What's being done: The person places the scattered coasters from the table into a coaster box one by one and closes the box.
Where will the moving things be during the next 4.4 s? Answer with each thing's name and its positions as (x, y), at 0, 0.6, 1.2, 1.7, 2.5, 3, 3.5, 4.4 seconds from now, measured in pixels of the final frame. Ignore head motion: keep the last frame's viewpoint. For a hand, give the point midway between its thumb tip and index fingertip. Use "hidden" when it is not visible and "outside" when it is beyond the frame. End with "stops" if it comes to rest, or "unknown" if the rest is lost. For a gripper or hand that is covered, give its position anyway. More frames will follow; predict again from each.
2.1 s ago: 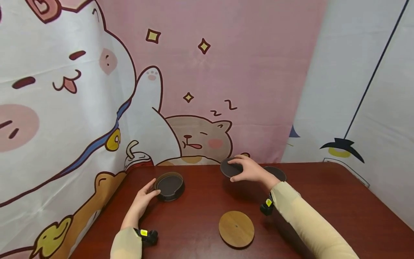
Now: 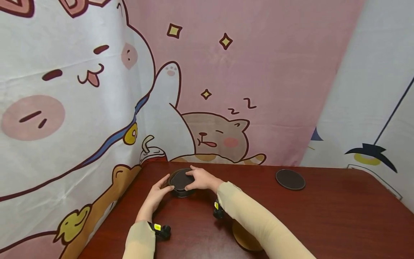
dark round coaster: (290, 179) (290, 179) (290, 179) (290, 179) (288, 177) (287, 177) (287, 176) (274, 166)
right hand: (189, 181) (201, 174) (253, 163) (289, 170) (292, 179) (291, 180) (290, 178) (277, 170)

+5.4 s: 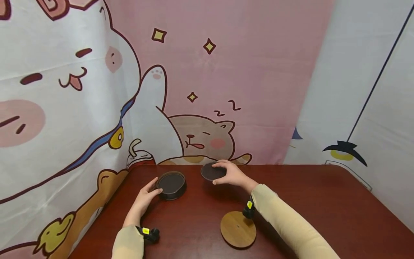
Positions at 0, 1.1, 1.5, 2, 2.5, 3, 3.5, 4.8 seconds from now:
dark round coaster: (213, 171) (178, 183) (172, 181) stops
right hand: (216, 175) (183, 185) (182, 185) (182, 186) (206, 186) (238, 209) (246, 229) (245, 233)

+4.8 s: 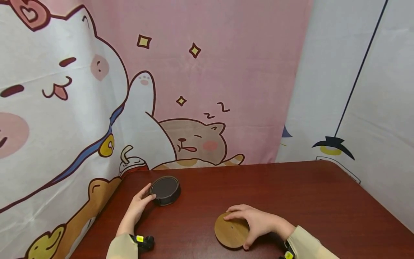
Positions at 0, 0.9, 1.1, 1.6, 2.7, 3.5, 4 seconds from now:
round wooden lid: (232, 229) (235, 213) (238, 204) (242, 197) (205, 185) (176, 183) (172, 185)
right hand: (238, 234) (241, 216) (244, 208) (248, 201) (209, 188) (179, 184) (176, 186)

